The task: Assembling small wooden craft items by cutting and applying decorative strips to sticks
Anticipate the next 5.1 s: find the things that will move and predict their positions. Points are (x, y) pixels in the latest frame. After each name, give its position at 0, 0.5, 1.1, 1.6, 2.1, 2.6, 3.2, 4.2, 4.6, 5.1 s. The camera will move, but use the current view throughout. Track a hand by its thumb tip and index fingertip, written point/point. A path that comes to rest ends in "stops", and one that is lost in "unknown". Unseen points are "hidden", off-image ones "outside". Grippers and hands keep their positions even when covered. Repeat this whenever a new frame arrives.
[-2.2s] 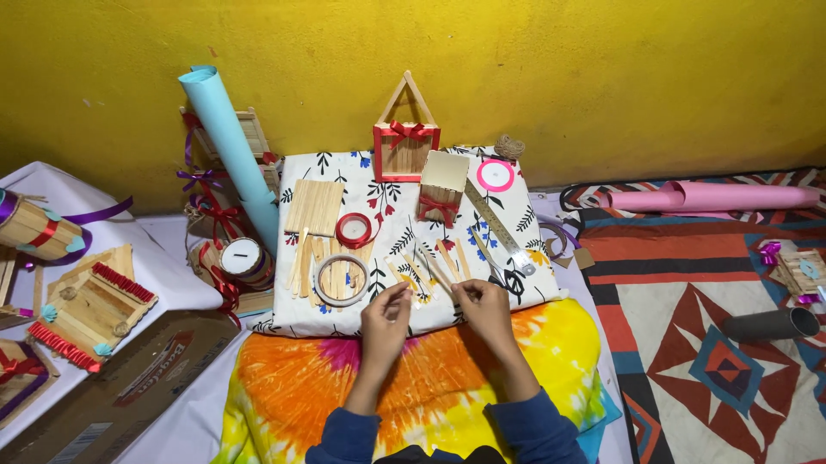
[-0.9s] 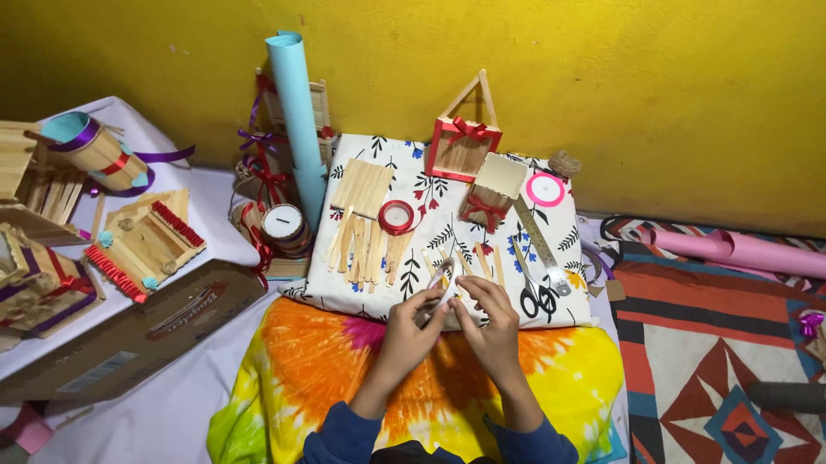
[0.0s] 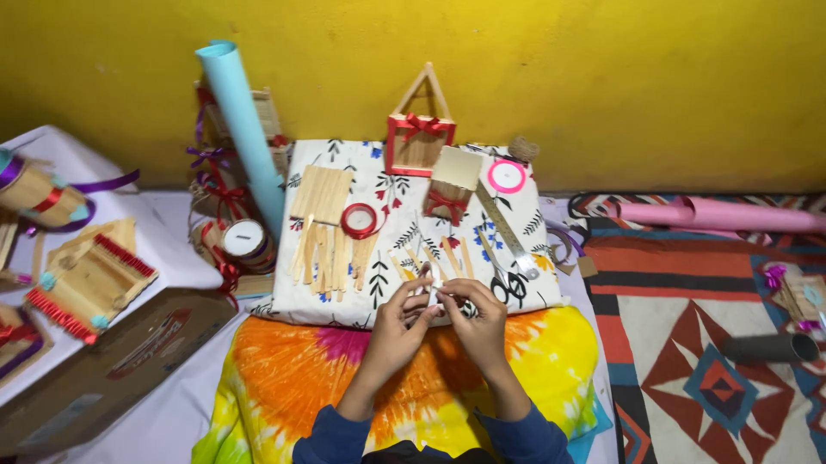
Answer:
white tape roll: (429, 284) (438, 288) (439, 303) (432, 309) (429, 319) (429, 322) (416, 295) (418, 293) (438, 292) (446, 302)
black-handled scissors: (502, 275) (502, 269) (514, 277) (496, 318) (483, 313) (482, 316) (472, 307) (483, 276) (505, 271) (506, 277)
left hand: (434, 310)/(432, 280) (444, 309)/(443, 290) (443, 301)/(442, 281) (435, 309)/(434, 287) (437, 314)/(439, 292) (437, 322)/(440, 299) (425, 311)/(410, 265) (416, 303)/(405, 271) (438, 307)/(428, 275) (455, 319)/(451, 286)
right hand: (437, 294)/(440, 290) (504, 289)/(506, 283) (508, 306)/(520, 300) (522, 345)/(515, 326) (504, 335)/(500, 323) (504, 336)/(504, 329) (495, 327)/(495, 313) (493, 299)/(503, 292) (504, 293)/(514, 303) (455, 291)/(453, 275)

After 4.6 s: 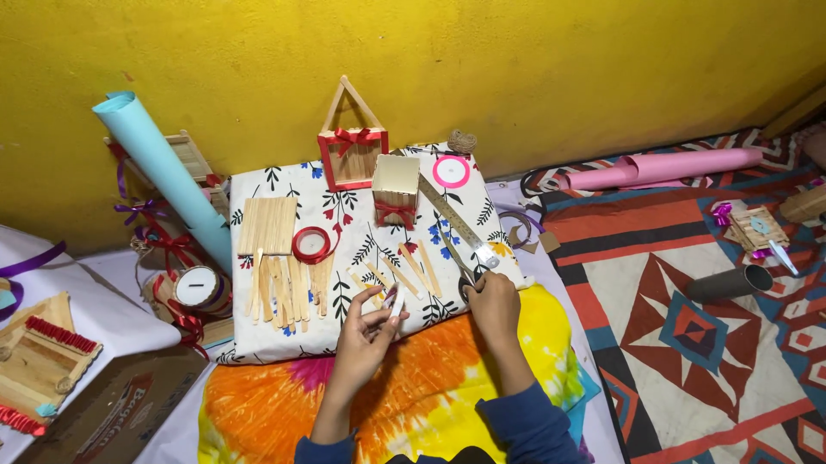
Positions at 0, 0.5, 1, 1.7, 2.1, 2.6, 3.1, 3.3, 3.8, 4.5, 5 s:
white tape roll: (394, 304) (401, 314) (369, 307) (311, 297) (304, 300) stops
wooden popsicle stick: (416, 268) (416, 268) (416, 268) (412, 272) (372, 301) (379, 303) (386, 302) (388, 299) (391, 285) (380, 303) (381, 307)
left hand: (397, 319)/(383, 289) (414, 328)/(405, 296) (385, 328)/(366, 283) (354, 305)/(351, 294) (347, 304)/(357, 306) (371, 309)/(375, 307) (376, 307)/(381, 305) (377, 307)/(382, 305) (383, 311)/(382, 306) (359, 311)/(361, 310) (344, 299)/(360, 296)
right hand: (466, 288)/(477, 296) (410, 300)/(405, 285) (410, 277)/(409, 277) (407, 281)/(402, 274) (397, 300)/(389, 305) (380, 310)/(380, 310) (385, 307)/(386, 306) (386, 305)/(388, 307) (383, 305)/(387, 305) (398, 303)/(396, 297) (405, 314)/(402, 309)

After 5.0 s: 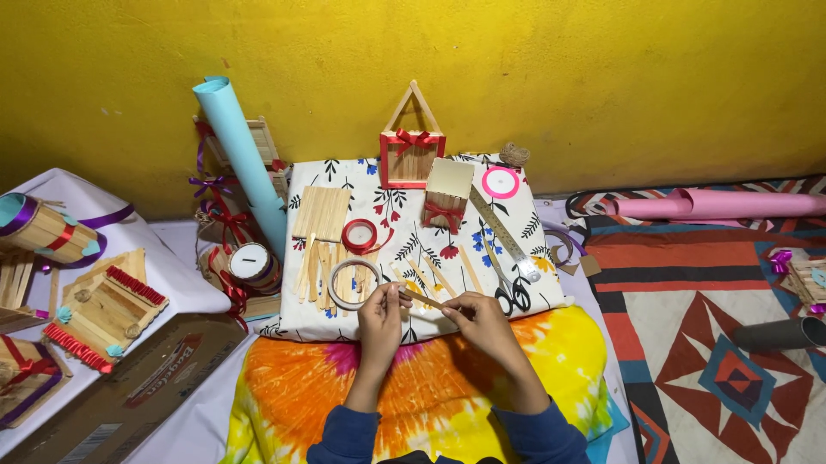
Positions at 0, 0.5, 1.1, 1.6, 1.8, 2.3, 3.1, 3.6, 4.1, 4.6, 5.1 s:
white tape roll: (354, 285) (355, 282) (434, 289) (457, 295) (457, 298) (451, 309) (428, 324) (430, 330) (416, 317) (346, 279) (348, 280)
black-handled scissors: (505, 281) (505, 281) (505, 281) (505, 281) (505, 281) (508, 278) (488, 317) (481, 316) (473, 313) (467, 292) (512, 275)
wooden popsicle stick: (425, 300) (454, 273) stops
left hand: (391, 288)/(405, 287) (371, 306)/(370, 296) (448, 322)/(445, 313) (468, 320)/(464, 306) (467, 319)/(463, 306) (454, 312)/(451, 297) (434, 315)/(432, 298) (439, 323)/(436, 306) (425, 326)/(416, 295) (364, 302)/(368, 271) (413, 301)/(420, 292)
right hand: (445, 311)/(442, 306) (463, 292)/(466, 287) (447, 309)/(447, 293) (473, 312)/(468, 302) (488, 301)/(492, 289) (508, 305)/(518, 305) (516, 337)/(518, 325) (507, 334)/(505, 326) (494, 327)/(492, 316) (479, 311)/(480, 300) (516, 298)/(526, 297)

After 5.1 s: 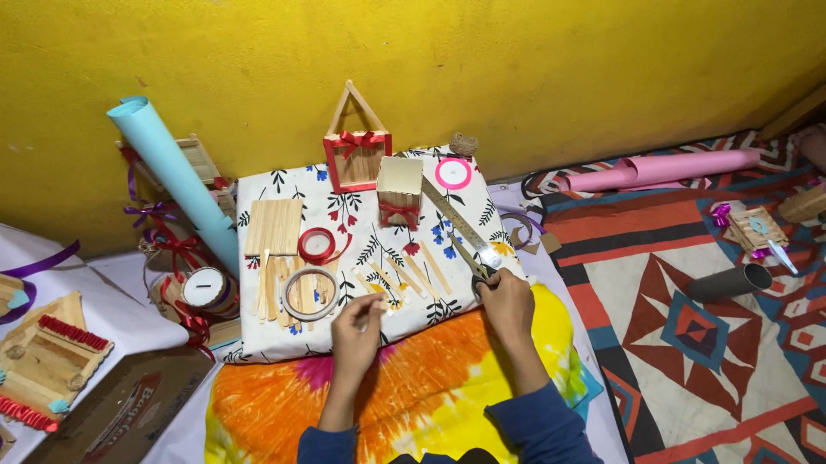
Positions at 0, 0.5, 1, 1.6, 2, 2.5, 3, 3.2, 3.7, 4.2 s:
wooden popsicle stick: (419, 276) (419, 276) (420, 275) (392, 299) (378, 308) (382, 320) (377, 324) (374, 323) (376, 310) (380, 307)
left hand: (377, 306)/(383, 296) (425, 308)/(431, 300) (408, 313)/(395, 289) (423, 309)/(419, 298) (402, 304)/(401, 296) (411, 305)/(406, 297) (411, 312)/(393, 313) (408, 315)/(388, 313) (400, 312)/(396, 304) (392, 308)/(398, 299)
right hand: (481, 288)/(490, 285) (436, 305)/(434, 294) (429, 297)/(433, 281) (425, 314)/(429, 279) (421, 306)/(420, 304) (419, 303)/(421, 302) (417, 304)/(421, 309) (413, 307)/(420, 314) (412, 308)/(412, 312) (413, 305)/(411, 315)

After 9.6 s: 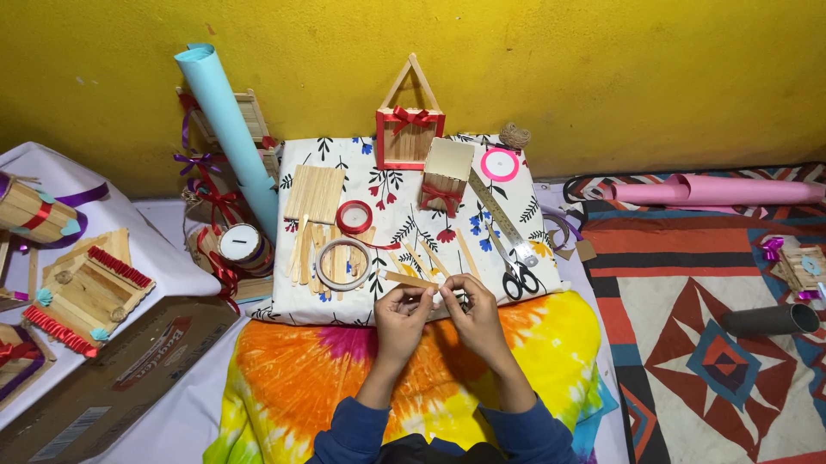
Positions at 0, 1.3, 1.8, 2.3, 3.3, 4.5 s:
wooden popsicle stick: (412, 281) (411, 265) (432, 269) (447, 283) (402, 264) (401, 269)
right hand: (443, 288)/(443, 292) (448, 286)/(447, 292) (461, 286)/(468, 289) (468, 269)/(466, 268) (442, 282)/(434, 289) (445, 291)/(442, 287)

